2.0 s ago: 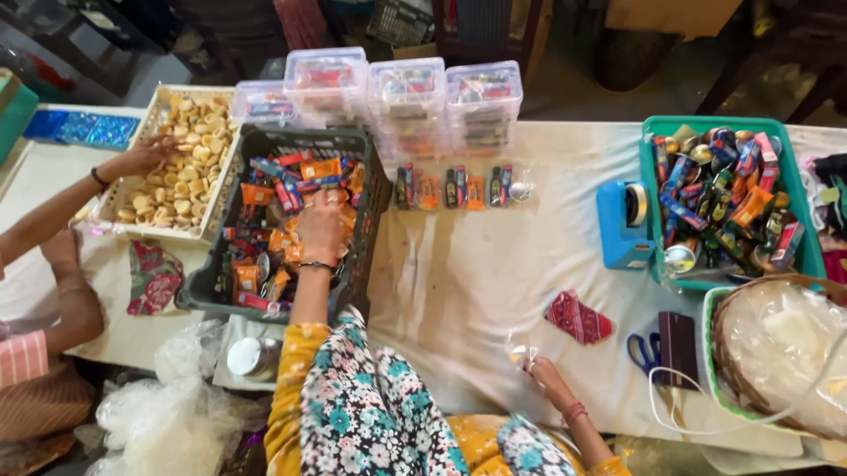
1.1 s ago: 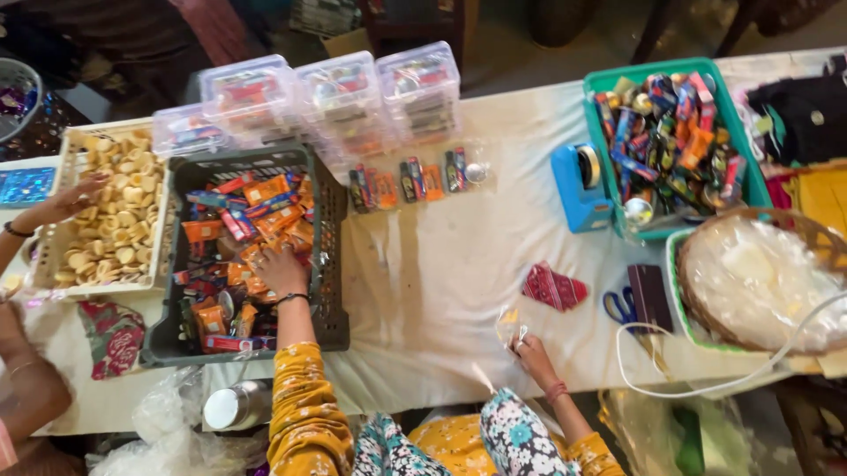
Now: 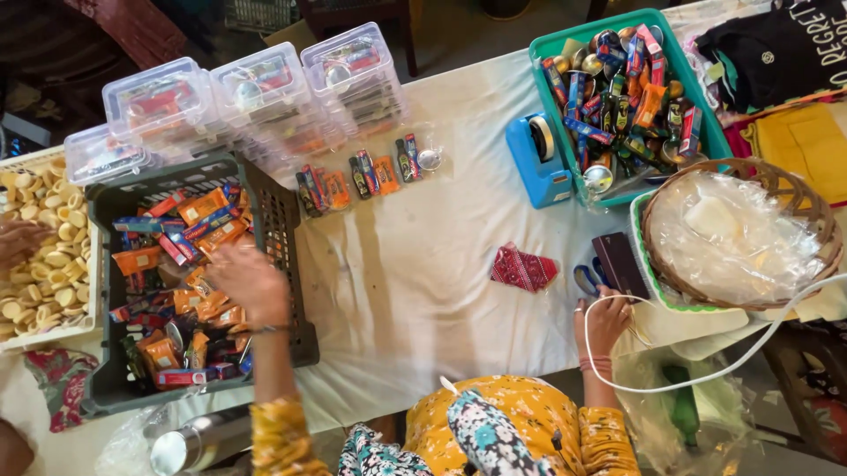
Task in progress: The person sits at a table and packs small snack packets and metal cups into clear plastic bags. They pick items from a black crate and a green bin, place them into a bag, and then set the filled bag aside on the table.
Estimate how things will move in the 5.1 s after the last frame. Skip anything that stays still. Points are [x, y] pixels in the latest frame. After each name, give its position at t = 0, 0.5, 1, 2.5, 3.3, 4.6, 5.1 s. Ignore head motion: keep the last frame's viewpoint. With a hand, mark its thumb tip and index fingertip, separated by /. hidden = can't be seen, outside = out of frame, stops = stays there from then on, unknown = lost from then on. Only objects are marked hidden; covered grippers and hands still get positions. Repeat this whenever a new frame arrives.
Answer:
red patterned cloth: [523, 268] [523, 268] [523, 268] [512, 259] [504, 266] stops
small clear plastic bag: [528, 323] [568, 327] [569, 331] hidden [535, 285] stops
brown phone: [619, 266] [619, 266] [622, 265] [595, 291] stops
blue-handled scissors: [590, 280] [588, 286] [598, 284] [612, 269] stops
left hand: [268, 257]/[251, 258] [558, 345]/[575, 302] [563, 346]/[572, 306] [481, 335]/[481, 315] [247, 275]/[233, 274] [235, 282]/[209, 286] [238, 286]/[219, 291]
right hand: [582, 301]/[599, 290] [588, 293]/[595, 279] [618, 287]/[630, 262] [500, 274]/[503, 253] [479, 280]/[471, 265] stops

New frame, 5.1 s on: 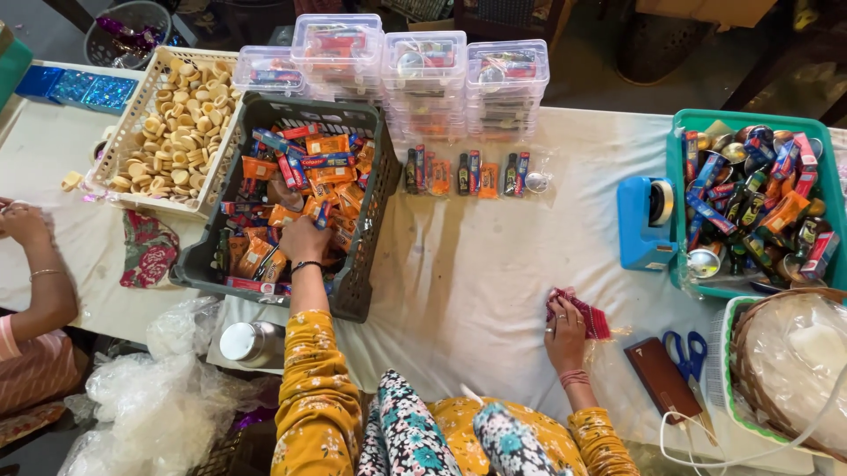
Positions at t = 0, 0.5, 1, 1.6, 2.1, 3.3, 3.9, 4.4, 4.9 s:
red patterned cloth: [581, 315] [581, 317] [578, 319] [463, 304] [463, 304] [471, 301] [491, 327] [592, 325] [548, 317]
small blue and red box: [322, 216] [327, 216] [377, 266] [490, 306] [554, 323] [547, 317] [562, 338] [546, 336] [546, 336]
orange packet: hidden [313, 209] [412, 269] [515, 314] [533, 318] [531, 292] [528, 311] hidden hidden
small round metal tin: hidden hidden hidden hidden hidden hidden [545, 318] [546, 315] [534, 297]
left hand: [332, 230]/[313, 227] [338, 231]/[319, 227] [389, 258]/[389, 253] [483, 309]/[485, 309] [525, 322]/[514, 291] [456, 319]/[446, 307] [480, 328]/[481, 324] [551, 339]/[536, 302] [537, 308]/[535, 281]
right hand: [554, 317]/[552, 301] [554, 319]/[552, 303] [547, 316]/[553, 302] [528, 314]/[522, 309] [554, 312]/[524, 303] [519, 303]/[539, 290] [507, 331]/[517, 305] [602, 323]/[607, 309] [561, 324]/[572, 310]

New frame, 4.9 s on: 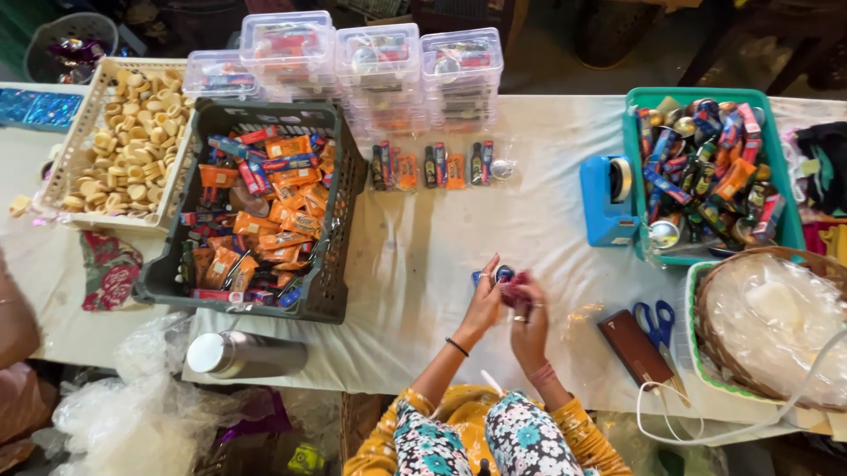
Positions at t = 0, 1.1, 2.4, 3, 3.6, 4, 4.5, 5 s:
red patterned cloth: [517, 294] [478, 286] [492, 282] [510, 281] [511, 294] [513, 290] [486, 283] [479, 286]
small round metal tin: [503, 275] [468, 297] [479, 300] [472, 285] [471, 288] stops
left hand: [507, 286]/[504, 260] [486, 298]/[475, 276] [489, 302]/[481, 285] [484, 294]/[469, 280] [484, 296]/[468, 280] [488, 299]/[476, 283] [481, 299]/[469, 285] [485, 302]/[478, 285]
right hand: [529, 298]/[539, 284] [492, 296]/[487, 275] [498, 294]/[499, 286] [536, 281]/[525, 274] [526, 298]/[515, 287] [514, 296]/[519, 279] [487, 298]/[486, 287] [483, 300]/[484, 287]

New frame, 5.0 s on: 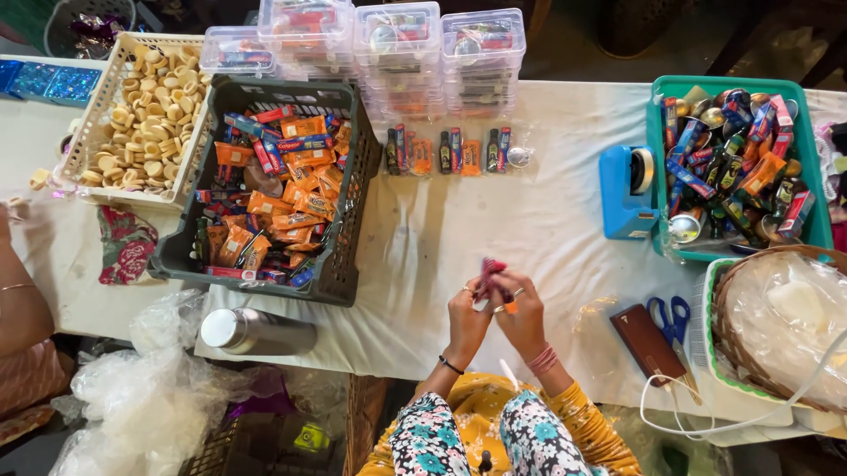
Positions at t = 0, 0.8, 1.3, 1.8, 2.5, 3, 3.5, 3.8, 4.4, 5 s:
red patterned cloth: [491, 276] [498, 272] [497, 270] [490, 272] [493, 269] [484, 263] [492, 256] [485, 253] [499, 257] [547, 270]
small round metal tin: [486, 283] [486, 283] [492, 272] hidden hidden hidden hidden hidden [491, 264] [460, 278]
left hand: [497, 293]/[490, 275] [496, 293]/[486, 276] [492, 287]/[486, 264] [482, 279]/[487, 264] [477, 275]/[487, 264] [480, 277]/[491, 269] [485, 283]/[494, 273] [486, 274]/[495, 263] [474, 273]/[478, 258] [464, 284]/[455, 269]
right hand: [495, 291]/[496, 277] [497, 288]/[503, 274] [510, 284]/[507, 273] [498, 289]/[498, 274] [498, 289]/[497, 273] [495, 296]/[487, 274] [484, 297]/[485, 262] [478, 317]/[491, 263] [498, 284]/[502, 259] [549, 278]/[546, 264]

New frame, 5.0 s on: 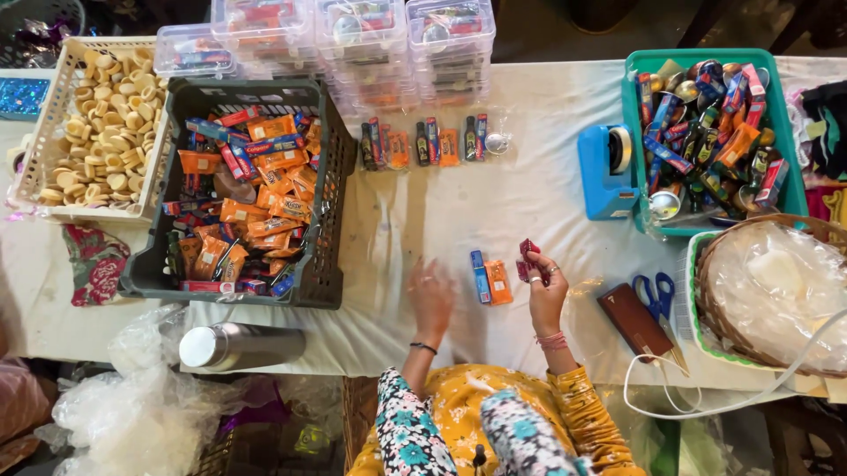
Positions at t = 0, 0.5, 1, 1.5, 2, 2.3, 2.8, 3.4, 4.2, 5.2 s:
red patterned cloth: [531, 260] [513, 268] [476, 264] [479, 267] [486, 285] [519, 264] [526, 264] [524, 270] [519, 269] [502, 263]
small blue and red box: [480, 276] [466, 271] [468, 274] [470, 277] [471, 282] [507, 287] [509, 287] [517, 290] [511, 278] [503, 270]
small round metal tin: [443, 279] [419, 294] stops
left hand: [450, 279]/[439, 265] [485, 275]/[471, 250] [457, 268]/[478, 254] [458, 267]/[481, 267] [454, 268]/[485, 276] [472, 280]/[500, 281] [499, 295]/[500, 273] [493, 287]/[513, 312] [498, 291]/[498, 305] [483, 273]/[495, 302]
right hand: [533, 268]/[530, 254] [514, 276]/[511, 264] [480, 291]/[477, 263] [490, 287]/[483, 265] [489, 289]/[481, 267] [517, 267]/[511, 257] [535, 263]/[531, 253] [543, 264]/[526, 258] [541, 266]/[511, 257] [521, 250]/[499, 246]

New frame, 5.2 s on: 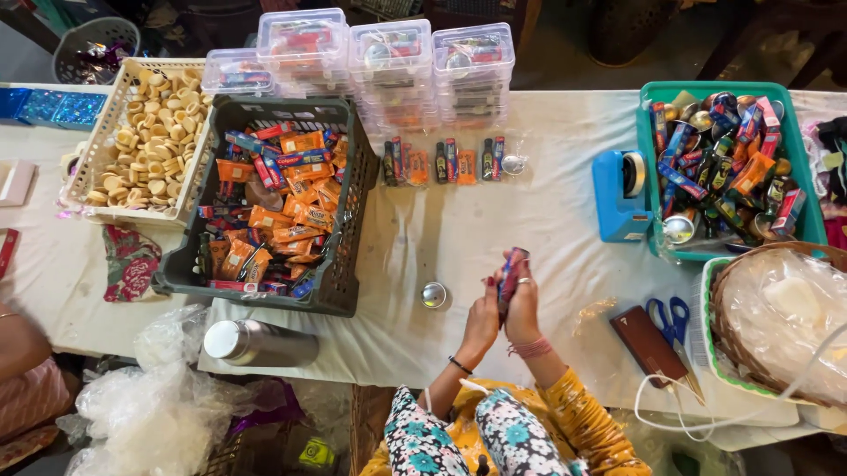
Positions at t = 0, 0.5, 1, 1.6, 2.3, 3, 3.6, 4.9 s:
red patterned cloth: [511, 274] [490, 297] [545, 265] [510, 275] [567, 280] [505, 290] [479, 285] [504, 263]
small blue and red box: [511, 278] [459, 267] [520, 290] [507, 260] [458, 284] [429, 280] stops
left hand: [492, 284]/[504, 314] [466, 268]/[435, 252] [520, 308]/[518, 296] [505, 290]/[505, 303] [463, 290]/[477, 305] [469, 299]/[468, 299] [466, 275]/[484, 267] [500, 278]/[484, 251]
right hand: [530, 261]/[508, 257] [494, 282]/[490, 262] [543, 257]/[534, 253] [528, 261]/[504, 273] [589, 268]/[567, 269] [502, 302]/[500, 277] [484, 291]/[475, 269] [497, 279]/[493, 249]

